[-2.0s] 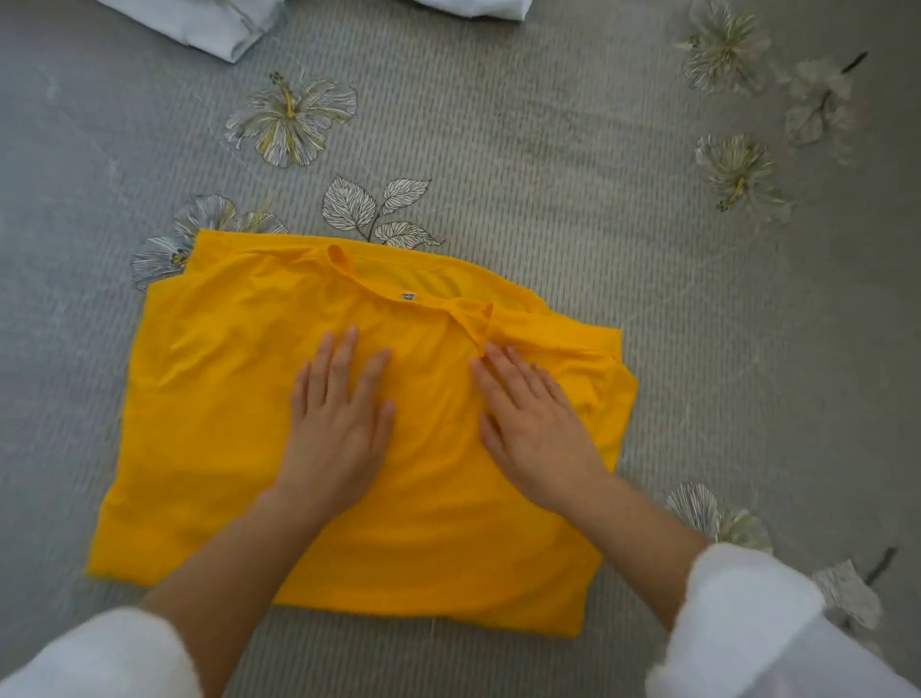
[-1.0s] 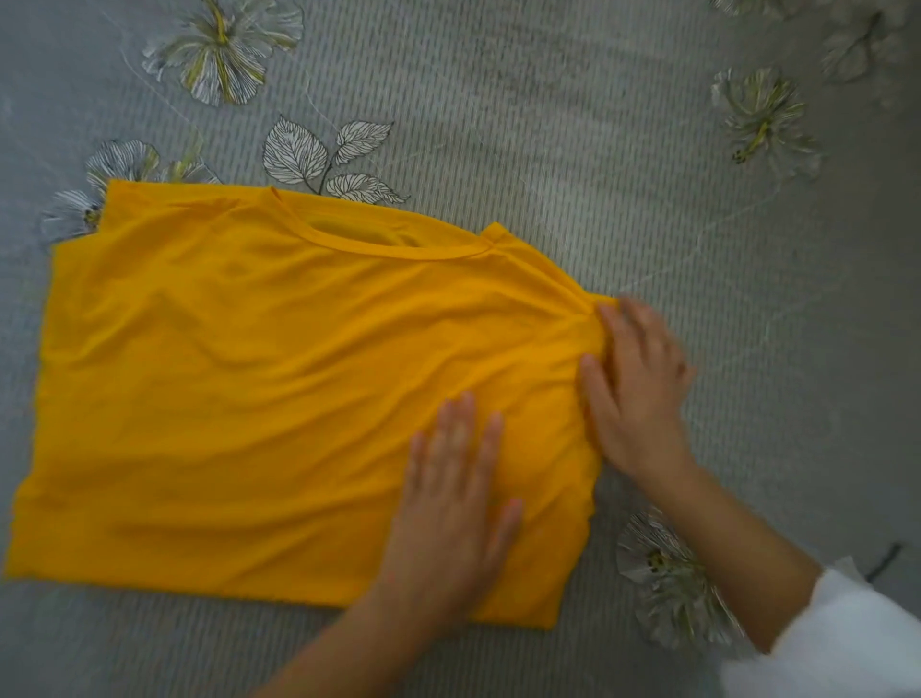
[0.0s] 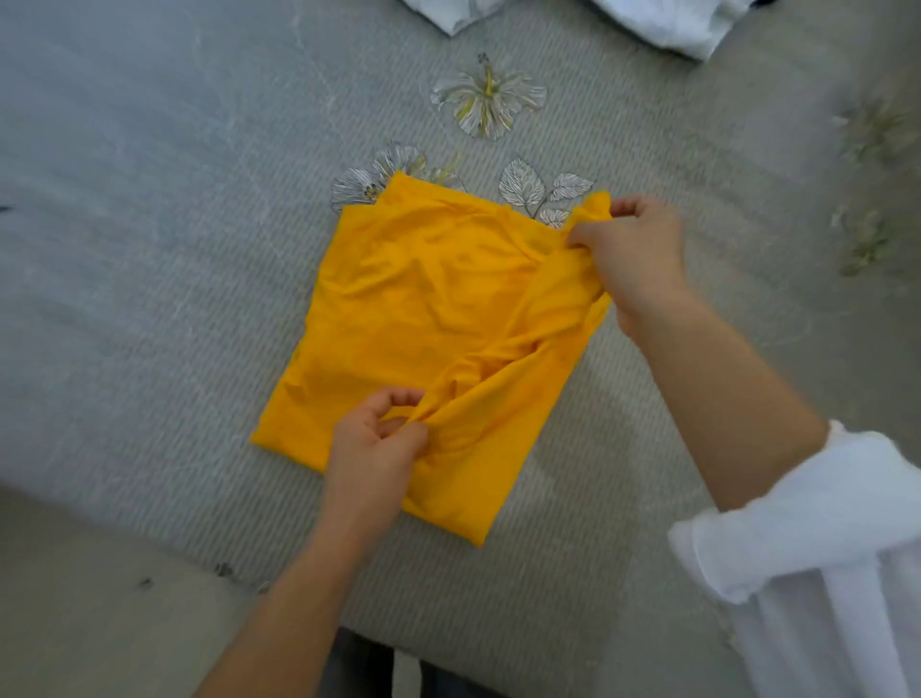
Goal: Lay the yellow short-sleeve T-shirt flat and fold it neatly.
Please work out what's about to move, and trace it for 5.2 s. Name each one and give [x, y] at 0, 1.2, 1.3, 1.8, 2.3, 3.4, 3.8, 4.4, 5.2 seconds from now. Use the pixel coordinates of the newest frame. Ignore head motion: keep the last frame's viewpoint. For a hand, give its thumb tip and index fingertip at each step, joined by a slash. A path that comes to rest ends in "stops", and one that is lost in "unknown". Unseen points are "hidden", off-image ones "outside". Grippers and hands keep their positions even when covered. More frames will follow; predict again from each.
yellow short-sleeve T-shirt: [432, 353] [381, 401] [387, 399] [395, 400] [391, 418] hidden hidden hidden outside
left hand: [422, 438]/[434, 409] [261, 459]/[214, 429] [323, 450]/[275, 399] [330, 453]/[281, 399] [311, 379]/[284, 332] unknown
right hand: [560, 229]/[589, 211] [492, 385]/[501, 363] [433, 381]/[439, 332] [493, 308]/[520, 268] [444, 322]/[442, 290] unknown

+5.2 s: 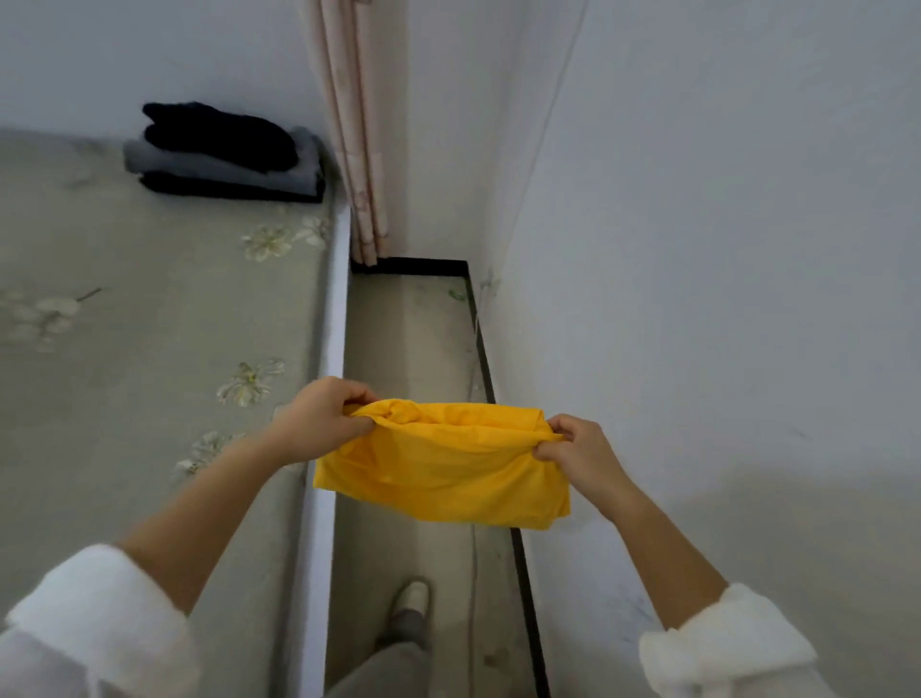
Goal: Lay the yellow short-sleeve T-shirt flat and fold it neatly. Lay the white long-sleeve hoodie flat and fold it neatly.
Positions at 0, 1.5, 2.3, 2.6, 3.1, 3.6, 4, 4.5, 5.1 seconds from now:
yellow short-sleeve T-shirt: [446, 463] [285, 149] [228, 148] [231, 154] [228, 123] [209, 123] stops
left hand: [370, 422]/[385, 418] [218, 54]/[230, 56] [171, 114]/[173, 108] [180, 123]/[171, 109] [176, 118]/[160, 112] [101, 213]/[86, 218] [44, 262]/[22, 273] [1, 275]/outside [1, 271]/outside
right hand: [536, 450]/[532, 443] [323, 76]/[317, 64] [259, 107]/[254, 113] [269, 127]/[260, 134] [230, 103]/[226, 108] [124, 160]/[119, 169] [57, 200]/[53, 207] outside outside

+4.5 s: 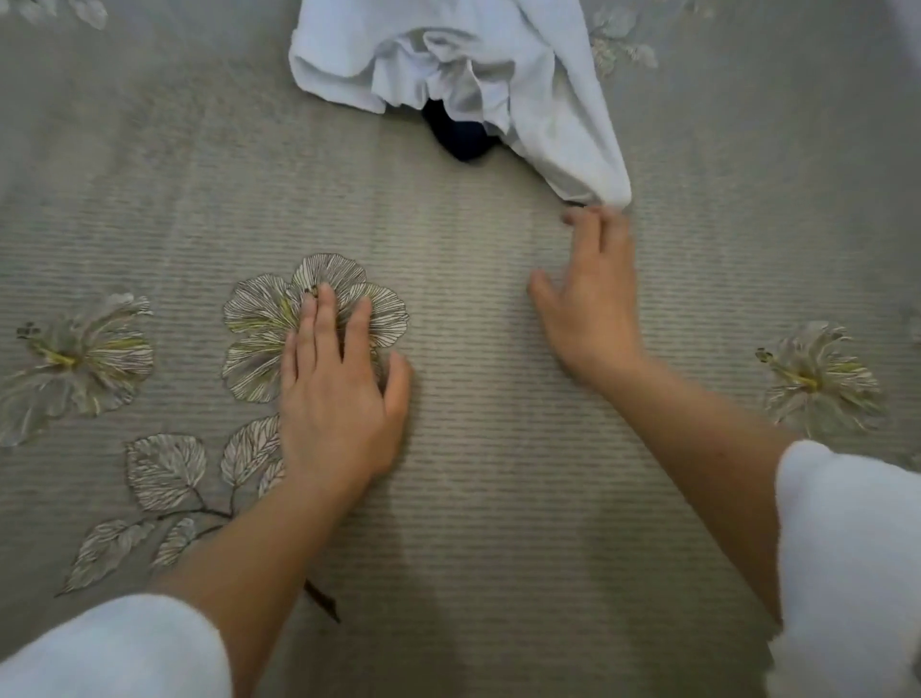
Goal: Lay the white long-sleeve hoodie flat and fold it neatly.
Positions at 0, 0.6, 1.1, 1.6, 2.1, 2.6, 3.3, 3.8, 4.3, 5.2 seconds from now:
white long-sleeve sweatshirt: [460, 50] [430, 35] [392, 222] hidden hidden hidden hidden hidden hidden hidden
left hand: [394, 349]/[359, 291] [401, 349]/[359, 287] [364, 580]/[335, 479] unknown
right hand: [539, 267]/[569, 214] [550, 271]/[554, 275] [505, 571]/[540, 554] unknown

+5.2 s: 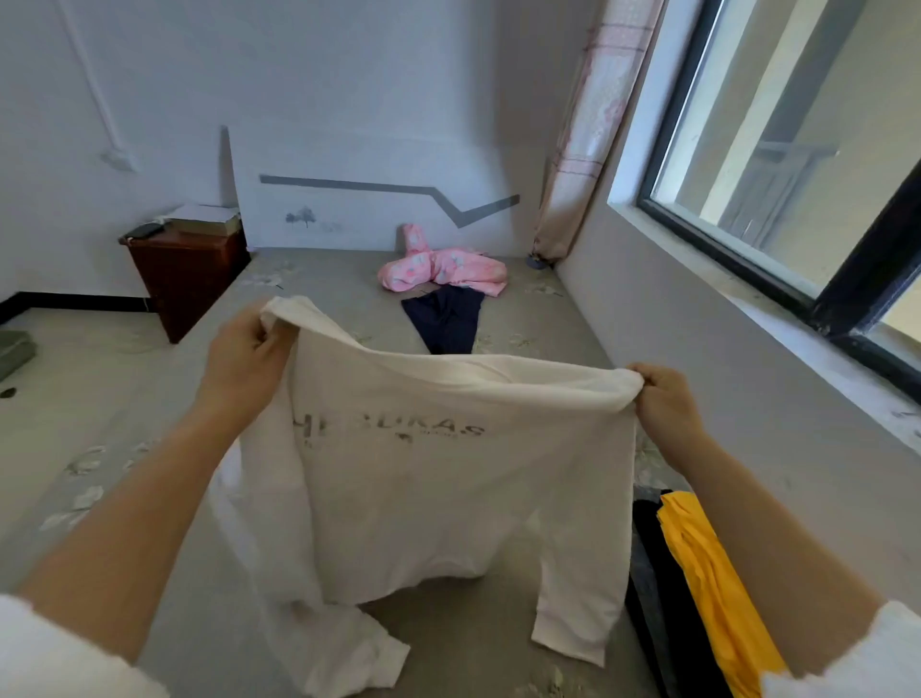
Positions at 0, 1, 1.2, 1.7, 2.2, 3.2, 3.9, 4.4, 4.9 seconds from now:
white long-sleeve sweatshirt: [424, 482] [416, 555] [405, 567] [409, 560] [427, 570] [385, 511] [434, 469] [482, 470] [438, 479]
left hand: [294, 302]/[290, 341] [357, 468]/[341, 468] [386, 472]/[390, 466] [351, 470]/[338, 460] [339, 469]/[314, 480] [220, 367]/[217, 402] [389, 487]/[379, 452] [337, 397]/[362, 399] [330, 359]/[328, 357]
right hand: [635, 398]/[613, 397] [528, 511]/[549, 509] [460, 532]/[520, 500] [518, 502]/[525, 509] [533, 507]/[562, 491] [540, 504]/[534, 514] [463, 314]/[465, 321] [558, 301]/[573, 295] [631, 416]/[608, 404]

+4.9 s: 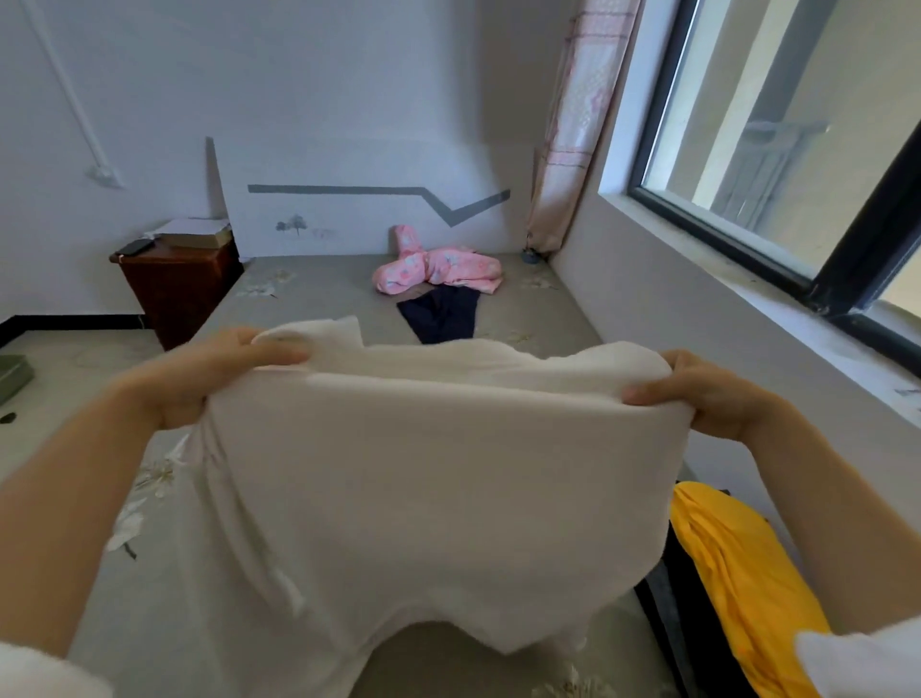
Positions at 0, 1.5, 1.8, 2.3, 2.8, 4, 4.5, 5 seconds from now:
white long-sleeve sweatshirt: [439, 489] [405, 539] [402, 585] [404, 582] [407, 586] [419, 548] [420, 529] [416, 556]
left hand: [321, 373]/[320, 370] [253, 685]/[271, 660] outside outside outside [346, 472]/[316, 470] [375, 473]/[362, 458] [460, 547]/[452, 527]
right hand: [632, 415]/[608, 402] [561, 630]/[543, 622] outside outside outside [489, 461]/[507, 457] [470, 471]/[479, 451] [549, 477]/[565, 464]

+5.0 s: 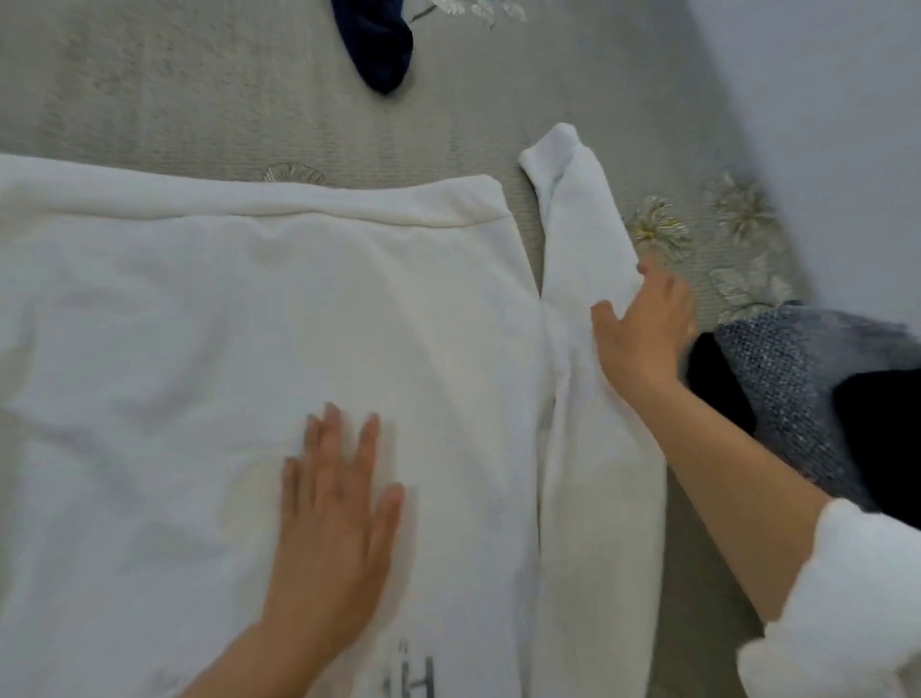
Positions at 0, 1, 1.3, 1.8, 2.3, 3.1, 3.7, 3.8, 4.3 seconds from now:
white long-sleeve sweatshirt: [288, 461] outside [213, 610] [264, 578] [273, 564] [273, 551] [269, 591] [290, 599] [259, 619]
left hand: [391, 485]/[370, 419] outside outside [242, 518]/[260, 518] [233, 353]/[283, 350] [285, 519]/[257, 453] outside outside outside/[147, 676]
right hand: [602, 299]/[640, 269] [397, 610]/[366, 502] [541, 647]/[515, 575] [481, 590]/[497, 518] [458, 526]/[411, 492] [471, 597]/[469, 522] [581, 534]/[602, 534] [601, 555]/[619, 551] [294, 675]/[307, 579]

